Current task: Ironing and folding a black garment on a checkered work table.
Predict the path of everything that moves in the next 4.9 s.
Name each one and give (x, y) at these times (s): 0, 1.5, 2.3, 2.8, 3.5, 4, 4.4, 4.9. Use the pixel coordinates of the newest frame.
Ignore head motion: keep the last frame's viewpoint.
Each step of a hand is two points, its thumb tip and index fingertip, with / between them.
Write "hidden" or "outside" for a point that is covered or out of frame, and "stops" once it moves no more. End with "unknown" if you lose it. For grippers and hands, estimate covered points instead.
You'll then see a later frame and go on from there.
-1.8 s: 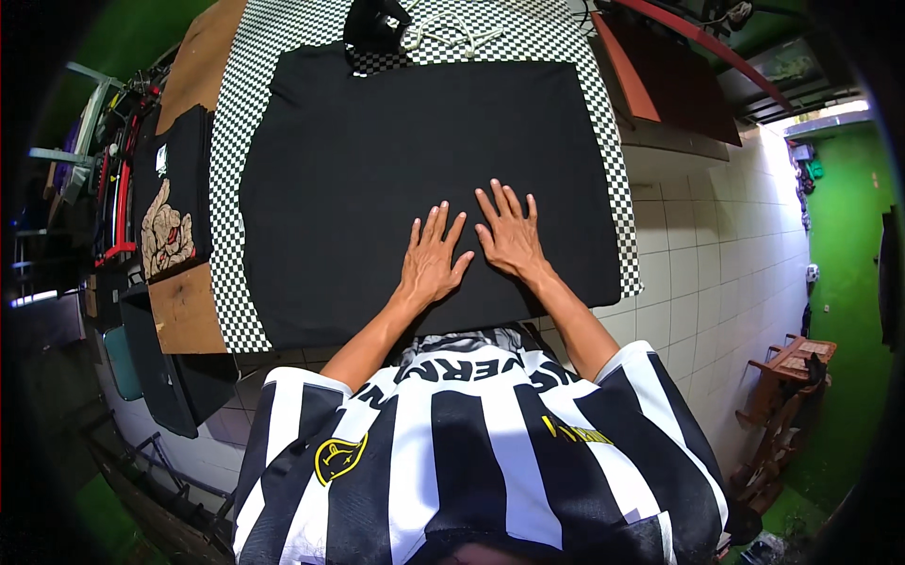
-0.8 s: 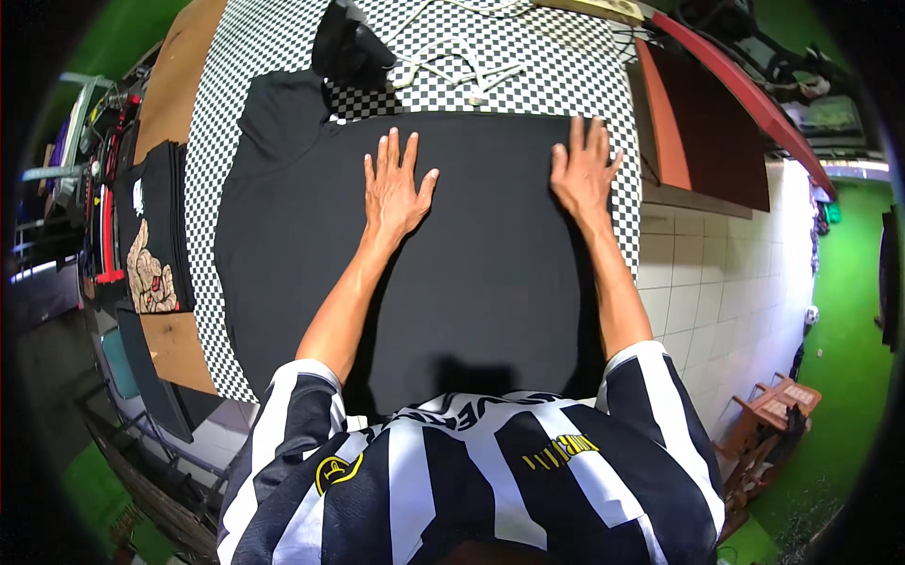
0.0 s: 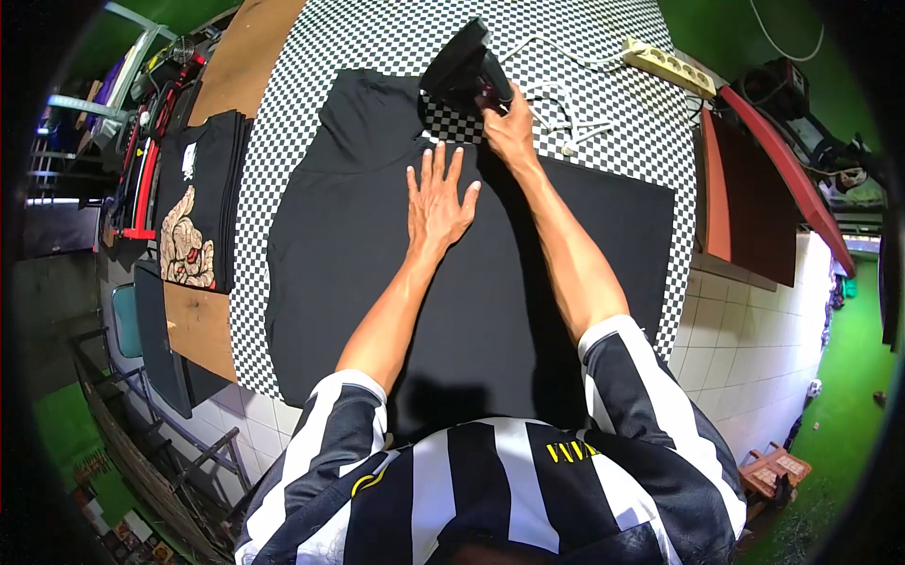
black clothes iron with white cord: (467, 71) (514, 192) (644, 203) (605, 228) (482, 192) (455, 203) (425, 211) (395, 196)
left hand: (475, 184)/(456, 149) (459, 189)/(446, 158) (428, 172)/(418, 145) (416, 222)/(402, 193) (424, 235)/(396, 205) (445, 225)/(419, 197) (422, 216)/(408, 189) (387, 199)/(369, 170)
right hand: (483, 106)/(494, 79) (532, 175)/(534, 141) (654, 187)/(667, 162) (617, 200)/(620, 170) (496, 160)/(490, 128) (480, 172)/(472, 139) (467, 175)/(457, 142) (435, 161)/(420, 131)

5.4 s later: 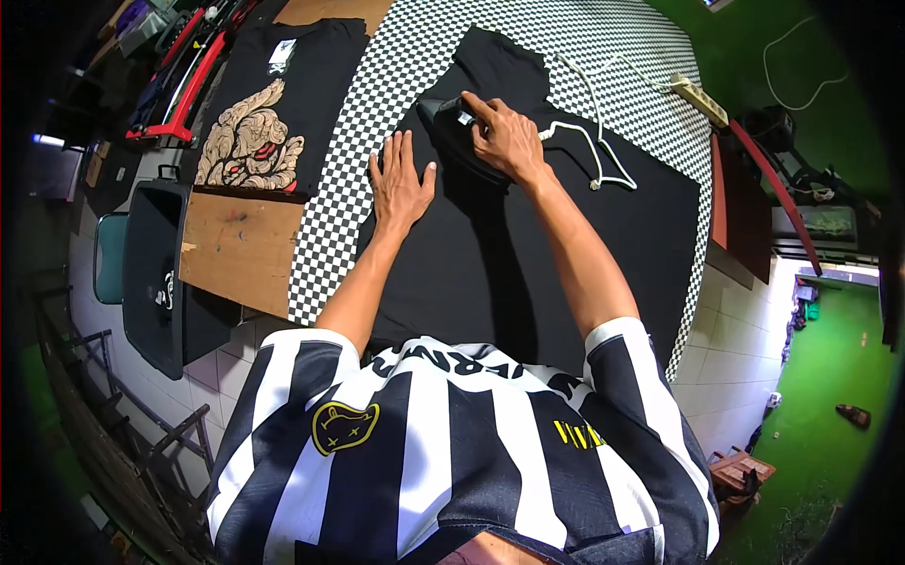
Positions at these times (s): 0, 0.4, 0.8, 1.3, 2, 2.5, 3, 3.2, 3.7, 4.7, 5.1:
black clothes iron with white cord: (460, 131) (472, 137) (463, 157) (457, 177) (454, 228) (438, 250) (430, 273) (428, 271) (428, 262) (522, 277) (555, 270)
left hand: (430, 165)/(405, 133) (430, 166)/(404, 134) (407, 150)/(386, 122) (390, 133)/(381, 118) (394, 224)/(389, 192) (361, 269)/(341, 242) (364, 274)/(343, 243) (359, 274)/(340, 242) (364, 293)/(341, 239) (414, 275)/(394, 233) (440, 291)/(427, 244)
right hand: (478, 123)/(466, 95) (491, 132)/(484, 100) (480, 143)/(469, 115) (467, 168)/(457, 142) (467, 222)/(458, 193) (455, 246)/(442, 217) (451, 270)/(436, 242) (450, 273)/(433, 245) (453, 262)/(435, 235) (554, 287)/(532, 267) (585, 281)/(566, 272)

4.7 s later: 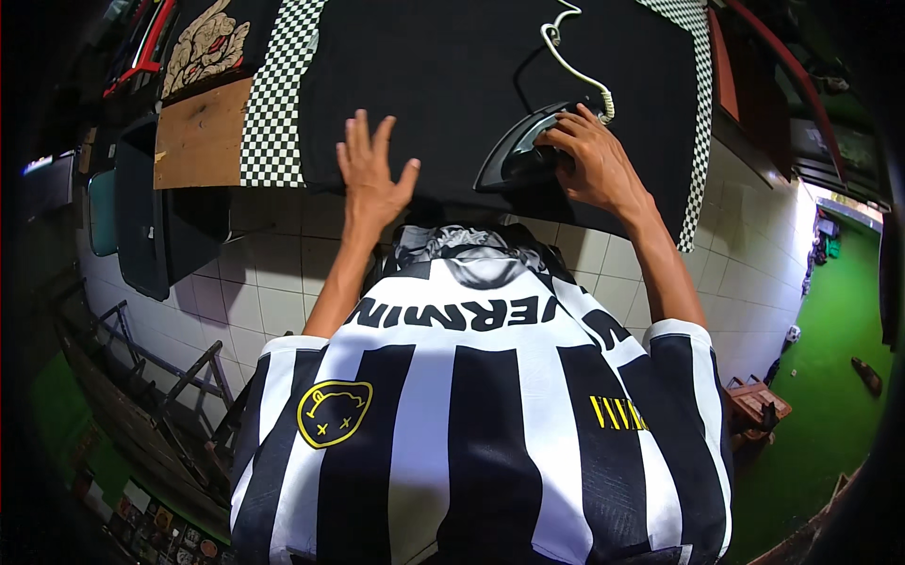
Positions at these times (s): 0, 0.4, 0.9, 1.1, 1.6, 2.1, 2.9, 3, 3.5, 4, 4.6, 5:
black clothes iron with white cord: (530, 153) (570, 146) (611, 134) (626, 134) (629, 120) (483, 127) (485, 57) (503, 56) (624, 79) (680, 94) (614, 125) (575, 152)
left hand: (408, 161)/(381, 118) (440, 178)/(421, 128) (450, 162)/(428, 115) (450, 163)/(429, 114) (447, 169)/(427, 129) (436, 158)/(414, 120) (463, 137)/(448, 94) (466, 135)/(451, 91) (479, 127)/(462, 84) (502, 113)/(482, 72) (446, 143)/(421, 105) unknown
right hand: (569, 164)/(541, 140) (606, 161)/(583, 149) (648, 152)/(629, 141) (662, 150)/(646, 138) (667, 134)/(656, 104) (502, 134)/(485, 99) (494, 65)/(499, 26) (516, 65)/(524, 28) (640, 90)/(650, 59) (698, 101)/(705, 74) (630, 156)/(633, 120) (591, 189)/(592, 154)

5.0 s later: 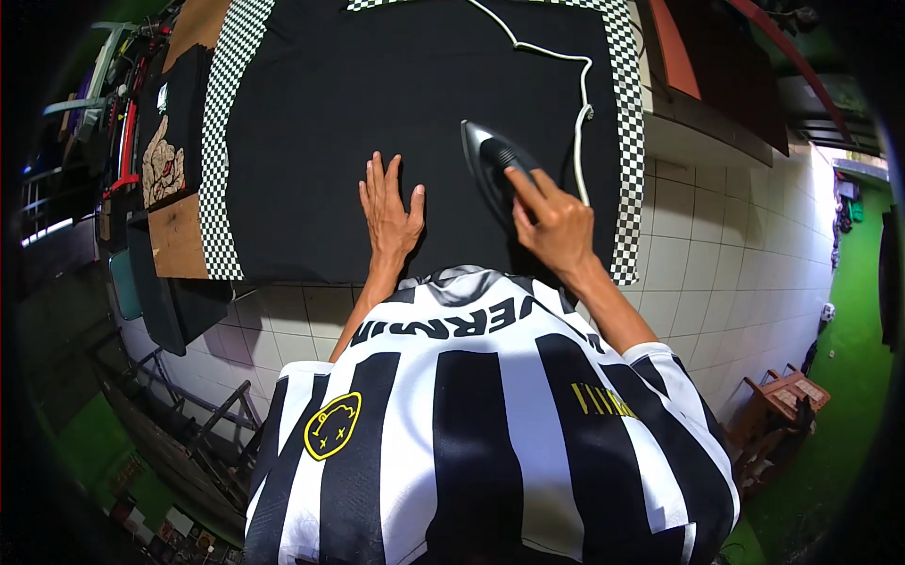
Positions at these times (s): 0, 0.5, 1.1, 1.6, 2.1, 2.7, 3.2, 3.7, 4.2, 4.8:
black clothes iron with white cord: (499, 169) (563, 84) (361, 85) (496, 30) outside outside (566, 32) outside outside outside
right hand: (523, 199)/(513, 168) (595, 108)/(594, 84) (408, 100)/(400, 79) (558, 46)/(561, 27) (578, 26)/outside (544, 12)/outside (626, 96)/(599, 72) (621, 40)/(605, 16) outside (571, 0)/outside

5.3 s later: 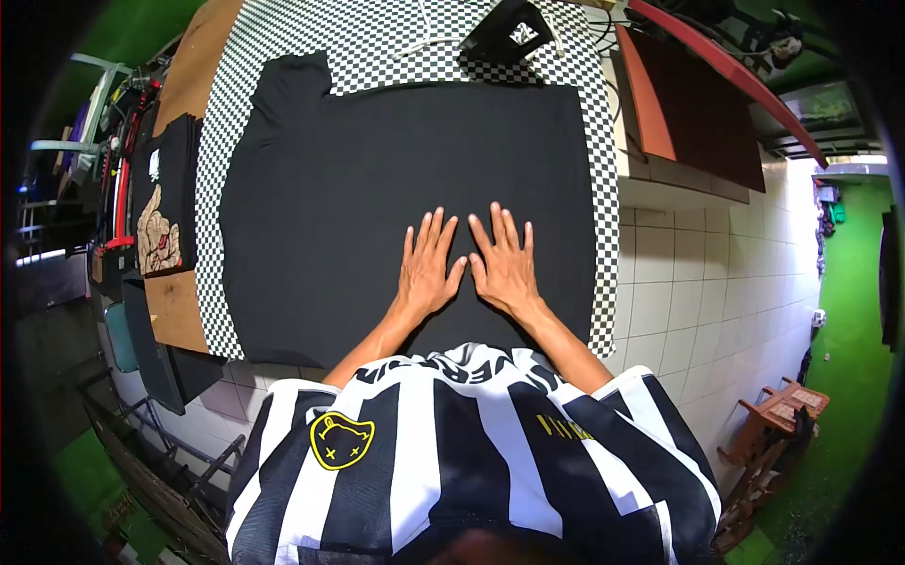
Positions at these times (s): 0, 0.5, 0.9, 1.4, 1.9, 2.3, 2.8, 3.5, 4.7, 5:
plain black T-shirt: (403, 212) (403, 212) (403, 212) (403, 212) (403, 212) (432, 171) (432, 145) (444, 147) (442, 165) (447, 169)
left hand: (460, 257)/(452, 217) (417, 269)/(399, 234) (406, 291)/(389, 256) (339, 294)/(316, 278) (332, 295)/(335, 316) (267, 233)/(270, 226) (302, 230)/(295, 224) (315, 229)/(296, 220) (274, 243)/(277, 246) (275, 263)/(281, 269)
right hand: (478, 249)/(481, 209) (569, 246)/(587, 218) (575, 278)/(591, 247) (646, 284)/(665, 273) (636, 282)/(642, 284) (662, 228)/(660, 226) (641, 217)/(653, 210) (661, 220)/(662, 225) (650, 224)/(651, 230) (655, 236)/(655, 239)

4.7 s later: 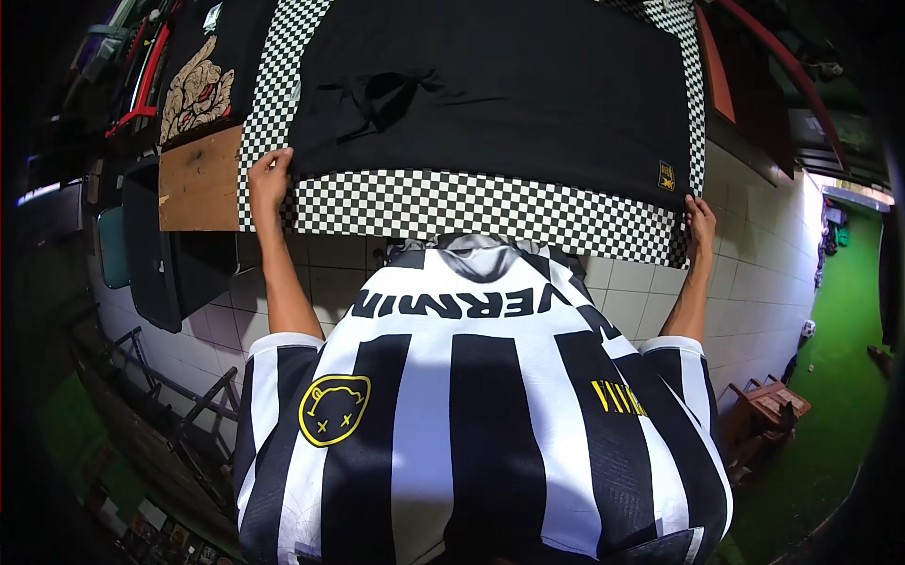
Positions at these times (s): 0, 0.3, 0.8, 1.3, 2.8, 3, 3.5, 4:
plain black T-shirt: (495, 88) (498, 93) (493, 95) (503, 87) (503, 87) (503, 87) (513, 93) (516, 99)
left hand: (286, 151)/(288, 156) (284, 175)/(291, 183) (289, 171)/(289, 189) (331, 142)/(320, 145) (527, 198)/(511, 155) (480, 202)/(464, 160) (389, 198)/(376, 163) (389, 190)/(374, 165)
right hand: (687, 193)/(686, 199) (689, 206)/(687, 209) (682, 213)/(678, 215) (673, 204)/(683, 188) (584, 186)/(581, 152) (606, 186)/(602, 156) (495, 158)/(474, 114) (484, 59)/(506, 30)

